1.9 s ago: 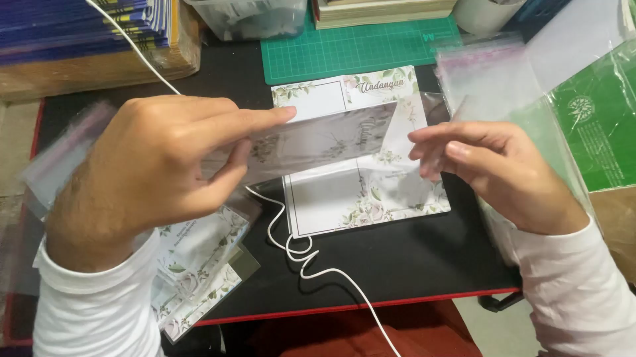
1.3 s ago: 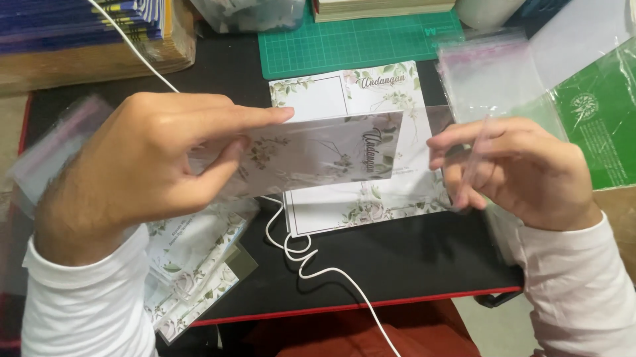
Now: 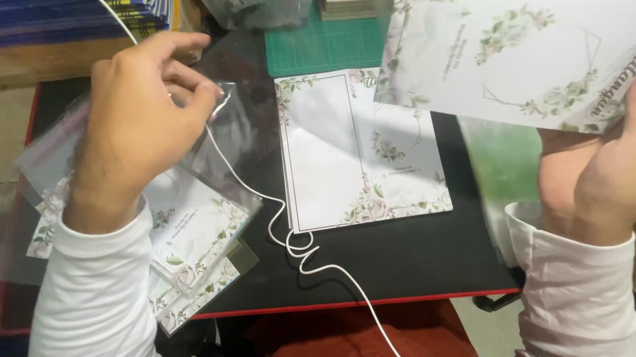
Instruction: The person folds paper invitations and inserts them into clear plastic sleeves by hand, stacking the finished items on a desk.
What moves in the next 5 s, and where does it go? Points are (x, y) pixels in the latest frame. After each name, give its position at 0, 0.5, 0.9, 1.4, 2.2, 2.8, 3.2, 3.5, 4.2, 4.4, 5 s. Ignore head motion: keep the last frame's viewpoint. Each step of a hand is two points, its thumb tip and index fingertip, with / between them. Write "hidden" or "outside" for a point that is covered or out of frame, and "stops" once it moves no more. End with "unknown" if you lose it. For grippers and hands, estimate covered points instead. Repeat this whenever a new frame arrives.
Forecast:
floral invitation card: (512, 64) (442, 98) (446, 139) (476, 154) (465, 144) (448, 129) (372, 130) (363, 139) (359, 138) (360, 138) (361, 144)
clear plastic sleeve: (234, 89) (207, 101) stops
left hand: (202, 87)/(212, 43) (343, 222)/(334, 90) (369, 248)/(399, 173) (391, 225)/(424, 225) (423, 218)/(459, 218) (440, 240)/(468, 243) (389, 207)/(397, 204) (359, 224)/(374, 207) (357, 209)/(358, 213) (355, 208)/(354, 213) (365, 157)/(358, 91)
right hand: outside/(613, 38) (531, 83)/(510, 69) (516, 100)/(490, 64) (510, 150)/(488, 49) (505, 130)/(451, 86) (504, 124)/(449, 67) (425, 147)/(454, 81) (402, 167)/(415, 108) (393, 219)/(398, 133) (396, 238)/(395, 139) (393, 233)/(400, 138)

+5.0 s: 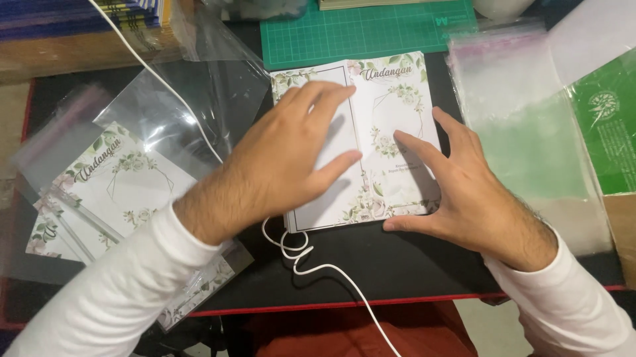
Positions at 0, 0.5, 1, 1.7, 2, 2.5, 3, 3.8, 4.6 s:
clear plastic sleeve: (194, 99) (194, 99) (194, 99) (194, 99) (194, 99) (202, 123) (421, 186) (547, 138) (538, 139)
left hand: (360, 157)/(353, 88) (367, 104)/(359, 60) (363, 128)/(350, 65) (346, 83)/(333, 33) (135, 184)/(198, 109) (168, 153)/(171, 156) (473, 305)/(473, 260) (583, 239)/(586, 206) (537, 279)/(554, 205)
right hand: (390, 233)/(399, 136) (390, 231)/(399, 135) (382, 233)/(387, 136) (366, 218)/(359, 198) (371, 221)/(360, 199) (385, 198)/(383, 166) (546, 212)/(507, 227) (625, 272)/(611, 263) (574, 253)/(566, 212)

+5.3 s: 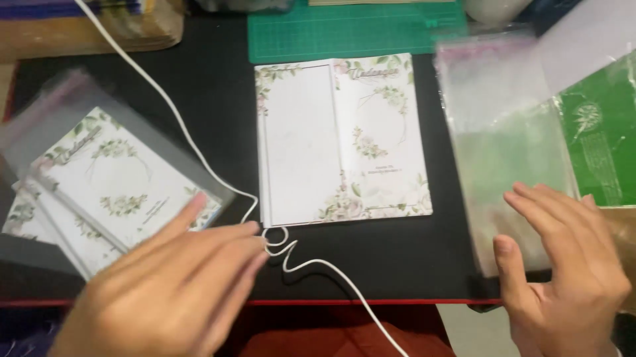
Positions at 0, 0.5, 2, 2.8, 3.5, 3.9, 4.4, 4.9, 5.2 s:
floral invitation card: (121, 186) (121, 186) (261, 250) (311, 166) (306, 82) (304, 101) (317, 114) (439, 81) (435, 91)
clear plastic sleeve: (109, 171) (109, 171) (248, 232) (342, 153) (337, 84) (337, 99) (351, 110) (181, 108) (34, 164)
left hand: (263, 264)/(262, 251) (169, 275)/(131, 247) outside (183, 251)/(159, 222) (214, 71)/(223, 22) (215, 81)/(224, 30) (222, 100)/(236, 34) (21, 156)/(22, 115) outside
right hand: (506, 230)/(507, 199) (365, 240)/(355, 203) (283, 224)/(294, 228) (462, 160)/(469, 85) (457, 87)/(459, 86) (489, 100)/(441, 91) (419, 120)/(415, 123) (529, 48)/(500, 24) (523, 90)/(506, 57)

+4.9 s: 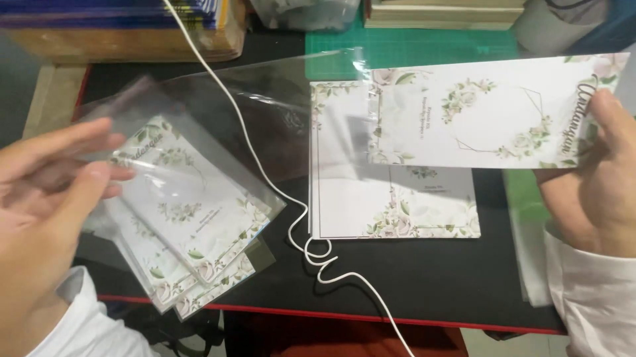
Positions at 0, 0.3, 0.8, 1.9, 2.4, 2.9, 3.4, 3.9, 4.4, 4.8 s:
floral invitation card: (492, 114) (482, 120) (472, 89) (453, 135) (493, 147) (488, 156) (409, 143) (393, 154) (388, 158) (388, 158)
clear plastic sleeve: (234, 124) (95, 169) (152, 161) (192, 141) stops
left hand: (99, 166)/(104, 128) (3, 257)/outside (130, 264)/(60, 228) (406, 247)/(394, 234) (438, 233)/(438, 236) (473, 278)/(469, 270) (381, 229)/(382, 227) (387, 256)/(390, 200) (406, 121)/(395, 81) (404, 122)/(394, 79)
right hand: (598, 92)/(562, 64) (577, 127)/(559, 93) (545, 120)/(544, 87) (611, 150)/(495, 85) (512, 164)/(457, 144) (545, 176)/(540, 157) (474, 166)/(509, 89) (454, 176)/(456, 131) (450, 179)/(459, 130) (413, 256)/(423, 147)

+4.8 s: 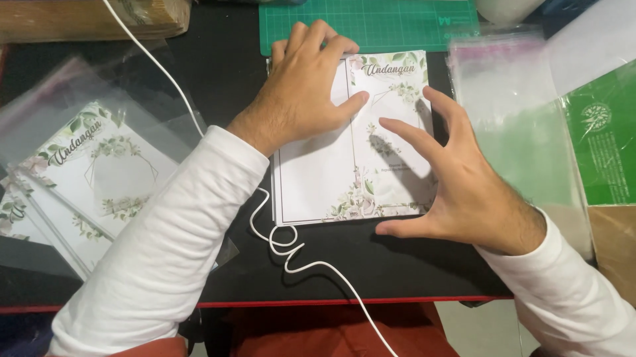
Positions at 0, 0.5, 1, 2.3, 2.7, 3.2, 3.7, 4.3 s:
left hand: (366, 99)/(354, 54) (356, 109)/(351, 51) (353, 110)/(346, 56) (344, 99)/(344, 57) (363, 154)/(345, 81) (362, 155)/(345, 84) (362, 158)/(347, 86) (160, 214)/(143, 176)
right hand: (380, 238)/(384, 123) (380, 231)/(377, 139) (359, 223)/(348, 180) (344, 221)/(354, 199) (345, 223)/(354, 199) (349, 219)/(358, 212) (351, 227)/(357, 219) (342, 220)/(352, 228)

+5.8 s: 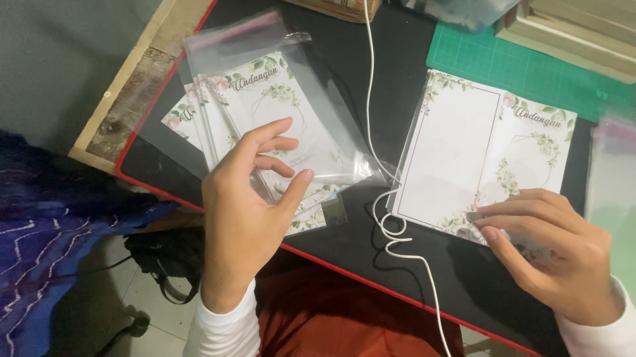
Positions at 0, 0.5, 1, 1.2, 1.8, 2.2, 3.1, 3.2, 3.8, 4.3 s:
clear plastic sleeve: (313, 124) (439, 209) (561, 234) outside outside outside outside stops
left hand: (305, 170)/(290, 127) (437, 324)/(452, 318) (513, 287)/(523, 284) (515, 260)/(526, 250) (487, 248)/(494, 229) (514, 257)/(537, 231) (327, 213)/(329, 172) (319, 221)/(316, 181) (303, 218)/(299, 206) (269, 179)/(270, 172)
right hand: (488, 224)/(485, 234) (508, 241)/(578, 190) outside outside outside outside outside/(629, 295) (616, 304)/(608, 274) (490, 201)/(488, 187) (483, 203)/(480, 196)

